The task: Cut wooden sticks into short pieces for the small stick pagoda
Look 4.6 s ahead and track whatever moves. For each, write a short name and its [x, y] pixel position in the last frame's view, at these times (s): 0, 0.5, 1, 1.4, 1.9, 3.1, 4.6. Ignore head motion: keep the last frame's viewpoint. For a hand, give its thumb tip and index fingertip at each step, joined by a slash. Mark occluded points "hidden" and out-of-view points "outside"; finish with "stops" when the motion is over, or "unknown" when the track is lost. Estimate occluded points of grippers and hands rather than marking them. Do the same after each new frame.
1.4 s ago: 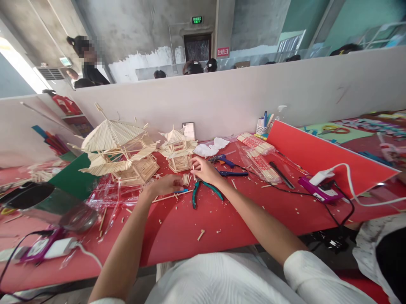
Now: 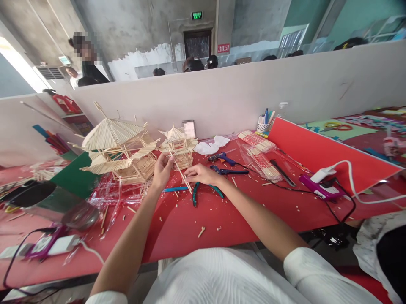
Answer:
blue-handled cutters: [226, 171] [226, 171] [226, 171] [226, 171] [226, 171] [226, 171] [204, 165]
long wooden stick: [182, 174] [190, 157] [194, 149] [195, 152] [196, 151] [194, 154] [190, 155]
left hand: [174, 158]/[173, 155] [184, 164]/[183, 162] [195, 173]/[189, 171] [195, 175]/[190, 176] [195, 175]/[192, 175] [196, 175]/[191, 178] [193, 174]/[189, 176]
right hand: [184, 182]/[183, 178] [188, 167]/[188, 166] [189, 167]/[191, 163] [189, 168]/[191, 166] [189, 167]/[191, 166] [188, 170]/[190, 168] [207, 170]/[205, 168]

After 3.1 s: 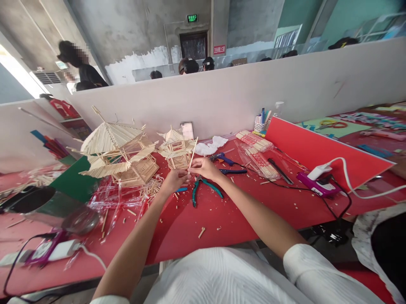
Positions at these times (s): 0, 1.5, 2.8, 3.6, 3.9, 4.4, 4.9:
blue-handled cutters: [228, 171] [202, 166] [198, 168] [195, 167] [195, 167] [195, 167] [199, 156]
long wooden stick: [193, 155] [189, 156] [190, 157] [189, 156] [190, 157] [190, 157] [196, 144]
left hand: [195, 176]/[191, 179] [192, 175]/[188, 177] [194, 177]/[190, 179] [193, 175]/[189, 178] [193, 177]/[190, 178] [194, 177]/[190, 178] [179, 178]/[177, 178]
right hand: [187, 172]/[189, 169] [206, 170]/[203, 169] [204, 170]/[201, 170] [200, 168]/[206, 170] [200, 169]/[206, 169] [200, 168]/[205, 169] [204, 160]/[207, 160]

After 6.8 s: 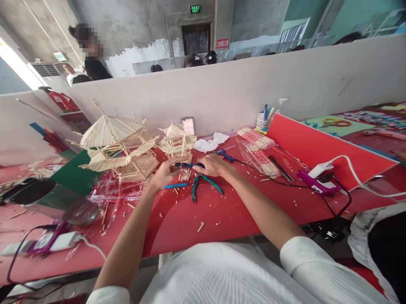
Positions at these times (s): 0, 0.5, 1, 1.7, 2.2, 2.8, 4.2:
blue-handled cutters: [189, 165] [189, 165] [190, 165] [205, 160] [216, 171] [218, 180] [218, 180]
long wooden stick: [183, 149] [183, 148] [183, 148] [184, 148] [188, 152] [193, 157] [193, 158]
left hand: [186, 169]/[188, 159] [186, 170]/[187, 159] [186, 170]/[188, 159] [184, 169]/[187, 163] [180, 173]/[184, 171] [189, 170]/[190, 166] [193, 170]/[190, 161]
right hand: [193, 167]/[202, 169] [193, 167]/[202, 169] [193, 167]/[202, 169] [206, 163]/[214, 163] [211, 172]/[216, 169] [195, 159]/[195, 164] [189, 168]/[190, 166]

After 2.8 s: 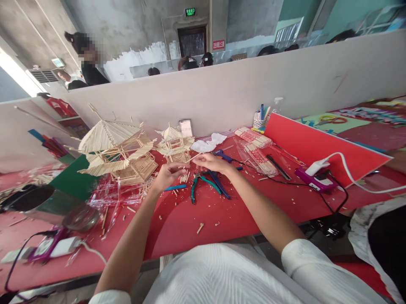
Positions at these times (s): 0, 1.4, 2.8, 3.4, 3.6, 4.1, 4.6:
blue-handled cutters: [215, 179] [215, 179] [215, 179] [215, 179] [215, 178] [213, 175] [206, 162]
right hand: [193, 161]/[193, 165] [187, 170]/[189, 167] [187, 167]/[191, 169] [193, 164]/[193, 162] [205, 172]/[211, 164] [213, 182]/[218, 174] [211, 168]/[207, 164]

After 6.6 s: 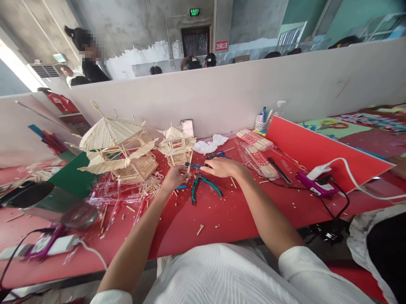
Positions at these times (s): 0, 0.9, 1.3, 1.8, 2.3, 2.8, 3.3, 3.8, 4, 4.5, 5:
blue-handled cutters: [197, 166] [197, 167] [196, 167] [201, 163] [196, 167] [189, 170] [188, 170] [190, 169] [192, 170] [198, 172] [215, 162]
left hand: [194, 175]/[188, 175] [194, 175]/[188, 175] [194, 176]/[188, 175] [187, 174]/[182, 176] [180, 172]/[180, 174] [188, 174]/[189, 162] [183, 173]/[187, 165] [183, 172]/[188, 164] [185, 173]/[191, 164] [188, 174]/[194, 167] [180, 172]/[186, 170]
right hand: [201, 168]/[208, 171] [201, 168]/[208, 172] [200, 170]/[208, 172] [204, 166]/[212, 170] [202, 170]/[208, 172] [197, 172]/[206, 173] [192, 173]/[203, 174] [194, 173]/[203, 171] [198, 173]/[207, 170] [203, 175]/[211, 174] [215, 167]/[222, 161]

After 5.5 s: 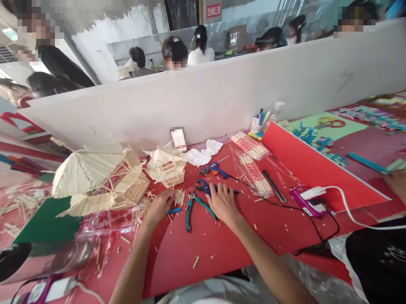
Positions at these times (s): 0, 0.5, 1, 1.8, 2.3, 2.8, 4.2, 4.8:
blue-handled cutters: [208, 188] [216, 188] stops
long wooden stick: hidden hidden hidden [180, 192] [181, 198] [187, 188] stops
left hand: [174, 197]/[178, 193] [175, 198]/[177, 192] [174, 197]/[178, 193] [178, 192]/[174, 191] [178, 191]/[173, 189] [182, 196]/[181, 191] [179, 201]/[185, 199] [157, 193]/[157, 200]
right hand: [208, 194]/[211, 185] [187, 190]/[187, 188] [185, 192]/[182, 191] [181, 195]/[180, 195] [179, 198]/[178, 198] [185, 187]/[187, 185] [181, 192]/[185, 188] [184, 188]/[187, 184]

